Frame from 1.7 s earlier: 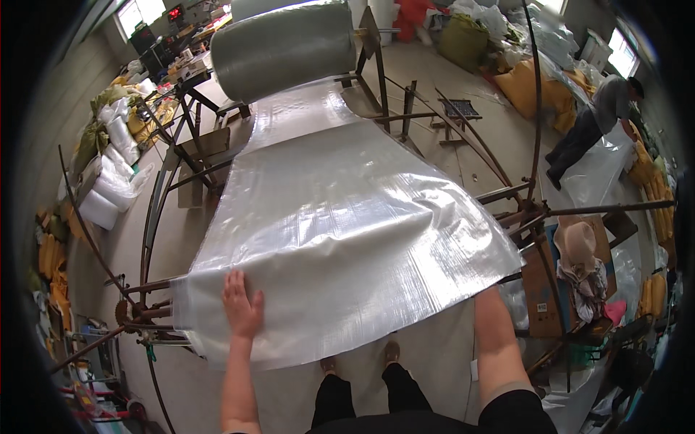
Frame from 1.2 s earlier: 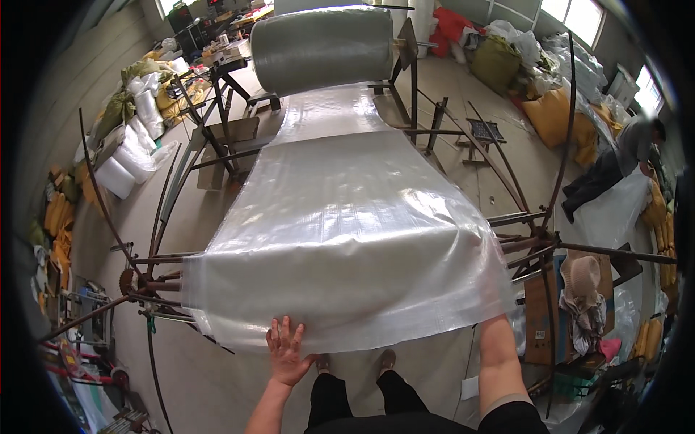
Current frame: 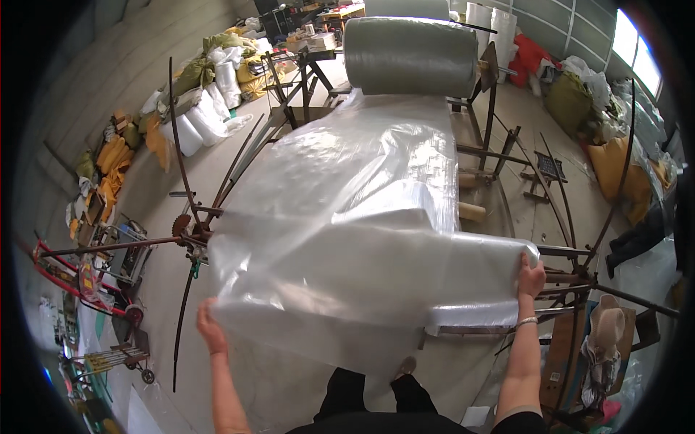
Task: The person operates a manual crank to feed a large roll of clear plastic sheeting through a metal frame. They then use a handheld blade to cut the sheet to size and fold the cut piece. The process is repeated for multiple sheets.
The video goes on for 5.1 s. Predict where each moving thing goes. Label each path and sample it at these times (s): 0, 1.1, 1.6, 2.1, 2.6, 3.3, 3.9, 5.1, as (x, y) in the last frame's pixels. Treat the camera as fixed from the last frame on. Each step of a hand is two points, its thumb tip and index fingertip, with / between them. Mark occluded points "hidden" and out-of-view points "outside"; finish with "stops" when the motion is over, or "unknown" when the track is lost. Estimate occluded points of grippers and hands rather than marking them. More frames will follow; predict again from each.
long clear plastic sheeting: (331, 212) (348, 272) (299, 245) (311, 209) (329, 190) (324, 188) (327, 183) (327, 178)
folded plastic sheet: (402, 277) (414, 276) (406, 272) (409, 271) (402, 267) (394, 269) stops
left hand: (212, 308)/(213, 303) outside (153, 396)/(162, 406) (311, 364)/(314, 358) (398, 294)/(393, 287) (374, 293)/(369, 287) (411, 297)/(407, 289) (424, 286)/(419, 279)
right hand: (525, 253)/(533, 263) (517, 238)/(529, 251) (515, 241)/(527, 252) (519, 243)/(530, 254) (524, 247)/(534, 256) (528, 249)/(536, 258) stops

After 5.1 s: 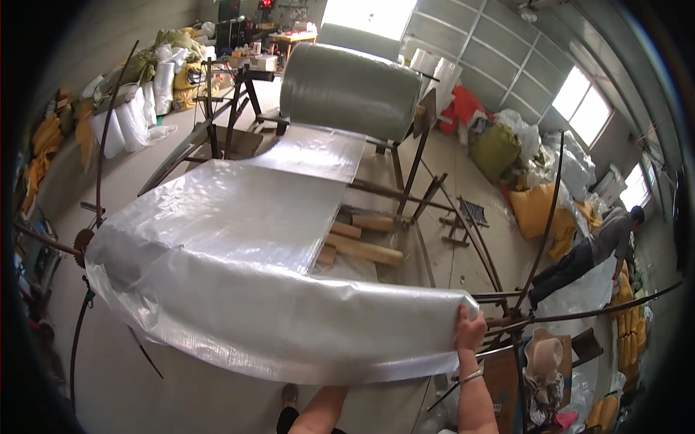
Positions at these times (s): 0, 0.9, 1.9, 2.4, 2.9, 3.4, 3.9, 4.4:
left hand: (349, 340)/(343, 331) (300, 373)/(312, 363) (351, 347)/(361, 339) (277, 349)/(287, 335) (257, 365)/(268, 350) (265, 360)/(271, 346) (280, 366)/(271, 352) (266, 367)/(261, 357)

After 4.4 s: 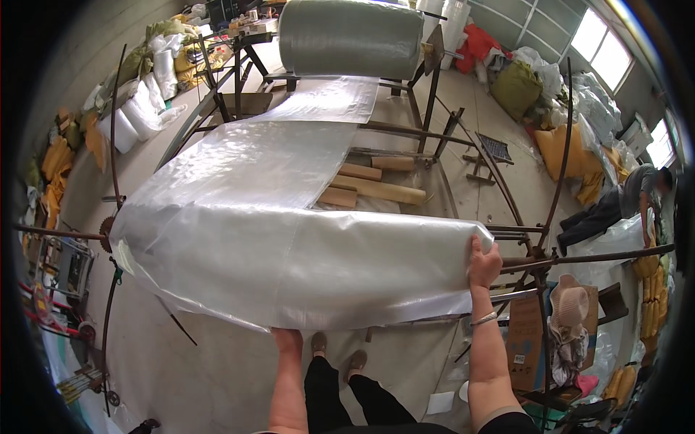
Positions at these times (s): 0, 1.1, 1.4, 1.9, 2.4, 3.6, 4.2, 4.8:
long clear plastic sheeting: (255, 166) (255, 166) (255, 166) (255, 166) (231, 170) (247, 147) stops
folded plastic sheet: (326, 266) (386, 249) (368, 251) (349, 259) (334, 259) (310, 260) (331, 293) (357, 399)
left hand: (283, 311)/(279, 301) (502, 279)/(501, 275) (505, 283)/(504, 272) (301, 265)/(283, 242) (252, 241)/(237, 243) (204, 222)/(202, 225) (175, 266)/(184, 252) (217, 354)/(235, 340)
right hand: (477, 238)/(486, 248) (472, 239)/(473, 244) (464, 238)/(468, 249) (467, 240)/(476, 253) (473, 237)/(484, 247) (480, 235)/(492, 244) (467, 333)/(474, 330) outside

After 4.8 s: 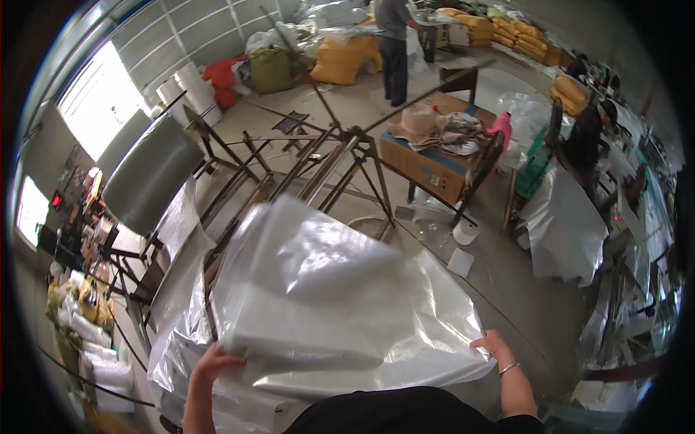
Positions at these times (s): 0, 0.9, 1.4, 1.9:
folded plastic sheet: (342, 309) (456, 412) outside outside
left hand: (244, 363)/(245, 350) (461, 312)/(472, 306) (522, 381)/(528, 384) outside
right hand: (472, 344)/(476, 338) outside outside outside

